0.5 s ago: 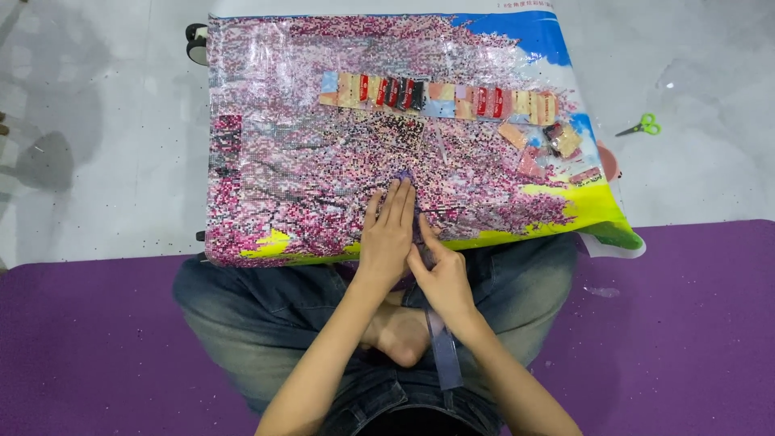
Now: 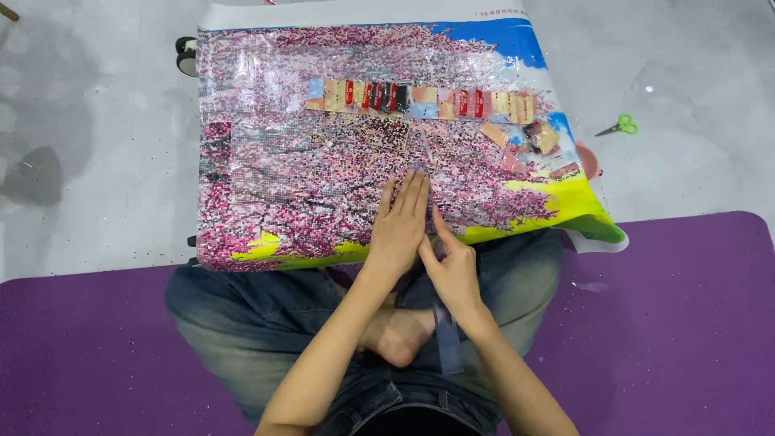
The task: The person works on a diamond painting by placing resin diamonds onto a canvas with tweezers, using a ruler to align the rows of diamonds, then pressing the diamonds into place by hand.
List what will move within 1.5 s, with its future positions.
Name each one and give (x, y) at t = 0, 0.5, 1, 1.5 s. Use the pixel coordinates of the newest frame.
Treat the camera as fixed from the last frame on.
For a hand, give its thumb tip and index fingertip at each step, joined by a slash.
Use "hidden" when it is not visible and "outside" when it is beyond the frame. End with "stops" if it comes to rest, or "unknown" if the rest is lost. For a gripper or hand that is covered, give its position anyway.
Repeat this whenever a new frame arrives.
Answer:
translucent blue-purple ruler: (436, 270) (439, 267) (424, 265) (420, 265)
left hand: (415, 212)/(428, 177) (421, 213)/(429, 177) (401, 211)/(410, 177) (399, 229)/(404, 180)
right hand: (424, 243)/(434, 210) (427, 238)/(435, 209) (409, 239)/(418, 204) (408, 239)/(412, 211)

